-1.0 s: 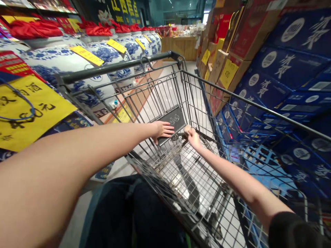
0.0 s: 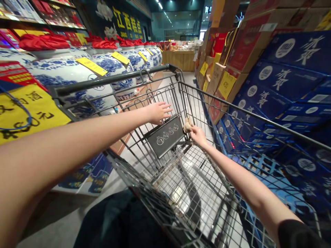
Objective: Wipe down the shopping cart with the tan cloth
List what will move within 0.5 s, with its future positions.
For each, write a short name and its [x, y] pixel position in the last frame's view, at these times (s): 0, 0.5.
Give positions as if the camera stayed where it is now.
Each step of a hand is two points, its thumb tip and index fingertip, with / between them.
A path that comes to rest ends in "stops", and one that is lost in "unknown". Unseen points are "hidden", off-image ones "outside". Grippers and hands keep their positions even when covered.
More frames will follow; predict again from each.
tan cloth: [188, 125] [176, 90]
left hand: [162, 126]/[170, 119] [164, 123]/[170, 112]
right hand: [191, 131]/[188, 134] [174, 101]/[171, 96]

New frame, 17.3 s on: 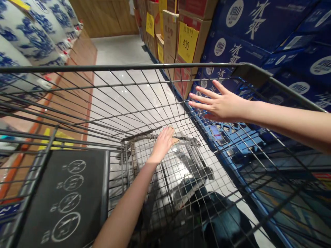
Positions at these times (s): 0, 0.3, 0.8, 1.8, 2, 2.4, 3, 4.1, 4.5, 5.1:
tan cloth: [171, 138] [183, 141] [197, 147] [206, 130] [205, 126] [237, 174] [206, 137] [221, 244] hidden hidden
black wire shopping cart: [158, 155] [158, 155] [158, 155] [158, 155] [158, 155] [158, 155] [158, 155] [158, 155] [158, 155] [135, 140]
left hand: [173, 141]/[177, 132] [174, 148]/[187, 140] [191, 159]/[204, 155] [195, 137]/[206, 132] [193, 132]/[205, 125] [228, 187]/[243, 188] [188, 150]/[204, 145] [186, 227]/[197, 225] unknown
right hand: [204, 116]/[188, 106] [206, 115]/[188, 103] [206, 113]/[188, 103] [211, 102]/[188, 96] [210, 102]/[187, 96] [213, 102]/[189, 97] [219, 102]/[204, 101] unknown

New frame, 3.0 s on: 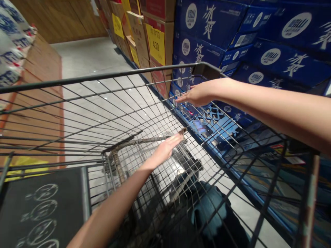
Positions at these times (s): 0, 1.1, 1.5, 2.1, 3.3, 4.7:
tan cloth: [180, 136] [182, 202] outside hidden [112, 235] [91, 213]
black wire shopping cart: [150, 158] [150, 158] [150, 158] [116, 150] [87, 137] [86, 137]
left hand: [171, 149]/[184, 142] [173, 222]/[184, 217] unknown

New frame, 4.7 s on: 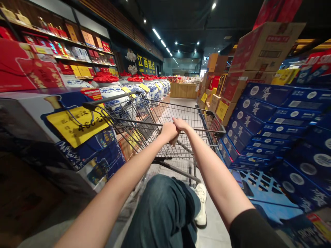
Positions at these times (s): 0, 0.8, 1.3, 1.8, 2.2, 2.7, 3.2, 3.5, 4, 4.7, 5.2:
tan cloth: [174, 139] [145, 136] [157, 145] [157, 146] [135, 140] [148, 142] [130, 139] [134, 139] [138, 140] [154, 145] [140, 139]
black wire shopping cart: [168, 131] [167, 135] [174, 140] stops
left hand: [176, 126]/[173, 128] [151, 124]/[147, 130] [160, 134]/[155, 137] [161, 134]/[156, 137] [135, 125]/[135, 131] [145, 133]/[149, 129] [127, 122]/[129, 115] [135, 127]/[132, 131] [139, 134]/[143, 132] [153, 139]/[155, 134] [141, 129]/[141, 133]
right hand: [173, 117]/[174, 126] [178, 125]/[182, 133] [193, 133]/[196, 141] [193, 133]/[195, 140] [189, 133]/[191, 140] stops

